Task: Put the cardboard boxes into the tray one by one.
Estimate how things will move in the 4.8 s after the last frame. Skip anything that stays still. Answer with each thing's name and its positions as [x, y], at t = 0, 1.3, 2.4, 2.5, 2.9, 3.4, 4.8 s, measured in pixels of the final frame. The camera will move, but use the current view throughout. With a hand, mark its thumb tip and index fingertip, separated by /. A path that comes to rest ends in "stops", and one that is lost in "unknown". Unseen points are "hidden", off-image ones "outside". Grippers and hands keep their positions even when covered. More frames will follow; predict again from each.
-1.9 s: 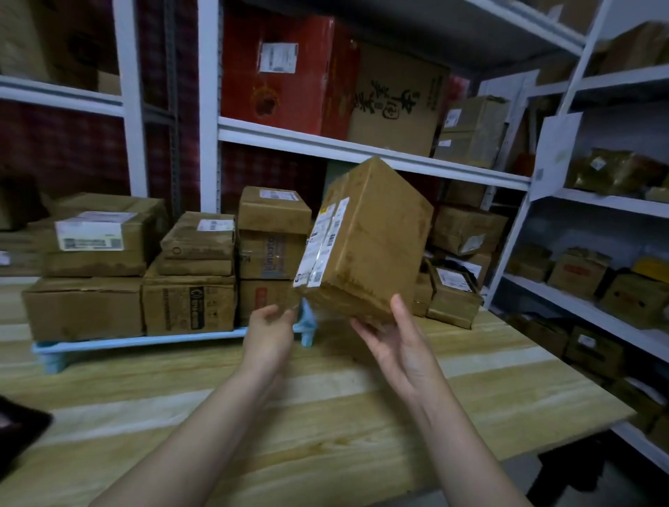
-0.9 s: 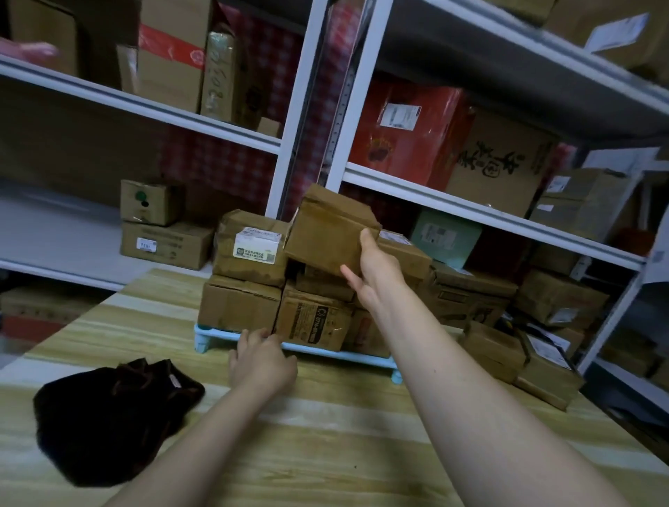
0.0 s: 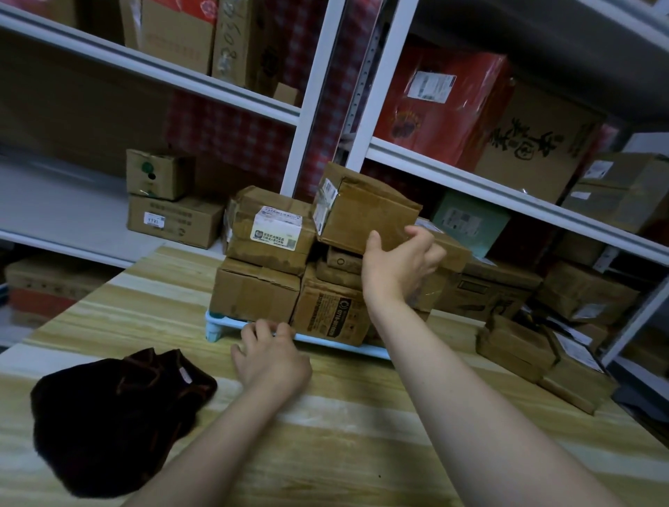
taped cardboard box with black printed stripe: [576, 371] [576, 371] [580, 360] [580, 359] [576, 362] [566, 385] [551, 366]
left hand: [307, 346]/[293, 322] [330, 358]/[313, 338] [527, 450]/[497, 403] [524, 448]/[497, 401] [524, 446]/[500, 400] [528, 403]/[495, 366] [505, 337]/[513, 346]
right hand: [377, 230]/[406, 229] [394, 259]/[404, 246] [558, 373]/[576, 356] [548, 371]/[572, 363] [558, 371]/[580, 373] [595, 419]/[606, 410] [601, 418]/[594, 398]

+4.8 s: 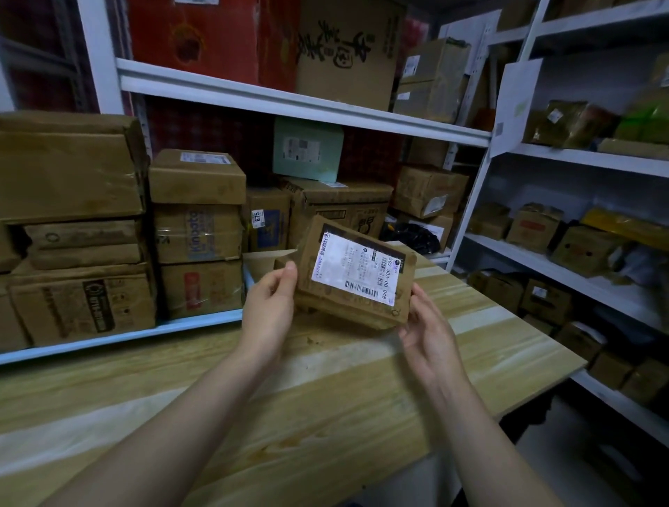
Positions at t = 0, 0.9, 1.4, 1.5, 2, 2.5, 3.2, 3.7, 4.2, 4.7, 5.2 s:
taped cardboard box with black printed stripe: [353, 272] [362, 280] [365, 285] [364, 285] [366, 285] [333, 295] [298, 265] [284, 127] [187, 127] [199, 129] [199, 129]
small cardboard box with barcode: [284, 262] [284, 262] [284, 262] [284, 262] [284, 262] [284, 262] [284, 262] [284, 262] [284, 262] [284, 276] [308, 274]
left hand: [290, 261]/[306, 267] [303, 299]/[320, 275] [319, 287]/[299, 258] [308, 274]/[296, 259] [307, 307]/[304, 278] [277, 310]/[284, 274] [256, 277]/[244, 229] [214, 331]/[206, 310] [202, 328]/[190, 317] [192, 319]/[201, 314] [213, 327]/[208, 312]
right hand: [405, 302]/[403, 286] [415, 303]/[405, 297] [424, 294]/[419, 294] [433, 294]/[421, 293] [430, 291]/[405, 287] [395, 304]/[402, 276] [327, 313]/[358, 274] [274, 155]/[347, 155] [197, 120]/[237, 89] [296, 278]/[311, 250] [327, 273]/[332, 277]

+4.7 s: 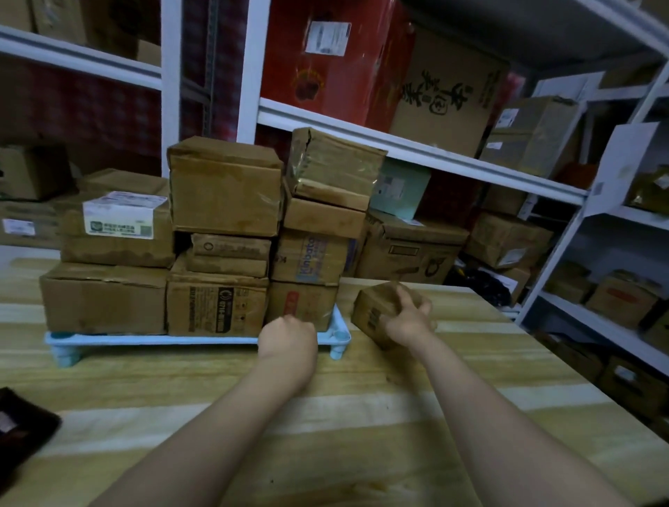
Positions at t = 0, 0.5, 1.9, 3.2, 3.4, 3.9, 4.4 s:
small cardboard box with barcode: [383, 313] [405, 314] [437, 323] [441, 340] [426, 341] [427, 328] [433, 340]
left hand: [294, 337]/[298, 333] [310, 348]/[304, 332] [403, 321]/[391, 309] [393, 303]/[415, 335] [386, 303]/[405, 330] [396, 355]/[410, 329] [401, 321]/[395, 321]
right hand: [383, 313]/[398, 288] [414, 314]/[417, 319] [467, 345]/[427, 341] [456, 349]/[448, 334] [447, 353]/[445, 336] [438, 357]/[426, 342] [435, 374]/[449, 342]

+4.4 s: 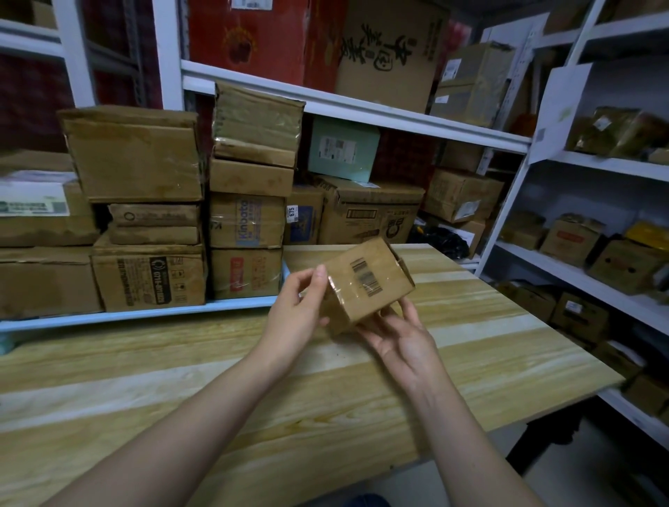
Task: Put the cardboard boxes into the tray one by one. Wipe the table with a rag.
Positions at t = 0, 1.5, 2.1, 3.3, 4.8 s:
small cardboard box with barcode: [364, 282] [80, 242] outside [26, 143] [26, 143]
left hand: [325, 265]/[326, 269] [106, 333]/outside outside outside outside
right hand: [375, 316]/[387, 286] [158, 261]/[148, 249] [103, 338]/[99, 324] outside outside

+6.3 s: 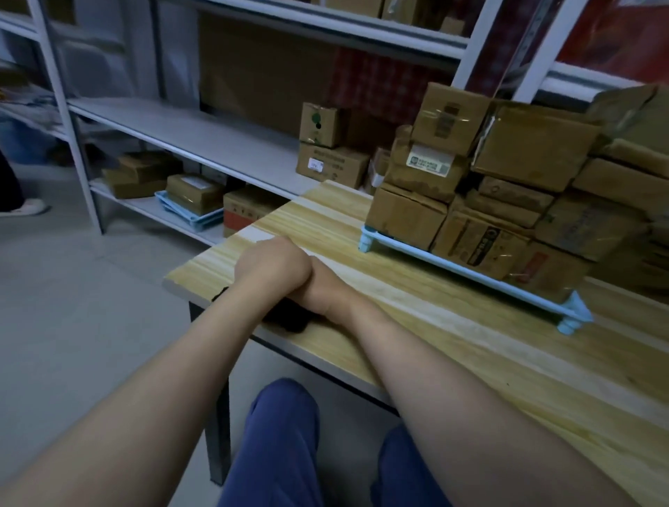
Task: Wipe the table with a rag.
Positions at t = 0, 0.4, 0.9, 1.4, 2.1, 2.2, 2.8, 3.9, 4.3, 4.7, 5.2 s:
dark maroon rag: [280, 312] [442, 348] [497, 308] [544, 348] outside [652, 404] [623, 351] outside outside outside outside
left hand: [292, 251]/[285, 249] [457, 294]/[441, 299] [470, 312]/[449, 290] [479, 322]/[469, 296] [597, 365]/[578, 338] [598, 363]/[581, 341] [612, 332]/[603, 307] [664, 367]/[657, 317] [649, 366]/[626, 336] outside/[626, 339] outside/[663, 294]
right hand: [273, 283]/[272, 278] [443, 323]/[447, 331] [465, 308]/[461, 294] [539, 332]/[540, 322] outside [633, 370]/[626, 366] [596, 309]/[584, 301] [661, 341]/[655, 320] [666, 322]/[667, 308] outside outside/[668, 341]

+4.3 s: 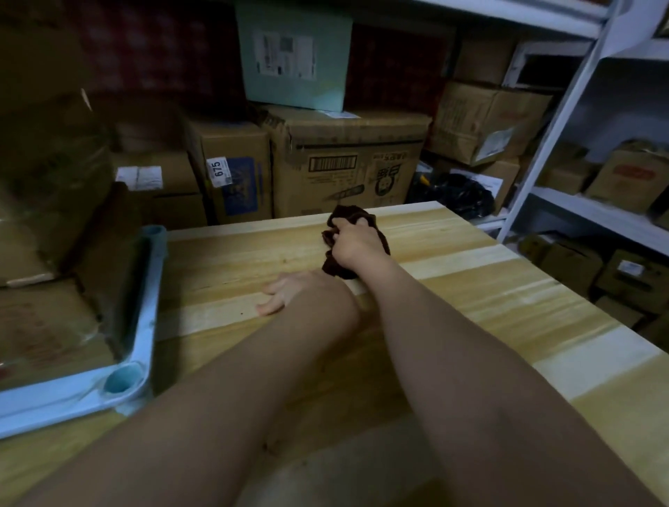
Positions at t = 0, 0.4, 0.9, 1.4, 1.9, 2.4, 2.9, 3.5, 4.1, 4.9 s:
dark maroon rag: [353, 238] [456, 250] [343, 293] [615, 341] [317, 347] [635, 424] outside outside outside outside
left hand: [330, 318]/[306, 286] [386, 318]/[304, 291] [346, 244]/[292, 225] [431, 367]/[379, 347] [346, 346]/[281, 320] [516, 456]/[419, 395] [427, 491]/[347, 431] outside outside outside
right hand: [337, 240]/[336, 220] [433, 244]/[458, 233] [324, 296]/[330, 278] [560, 340]/[583, 323] [270, 427]/[273, 350] [630, 466]/[625, 394] outside/[431, 475] outside outside [48, 407]/[40, 329]

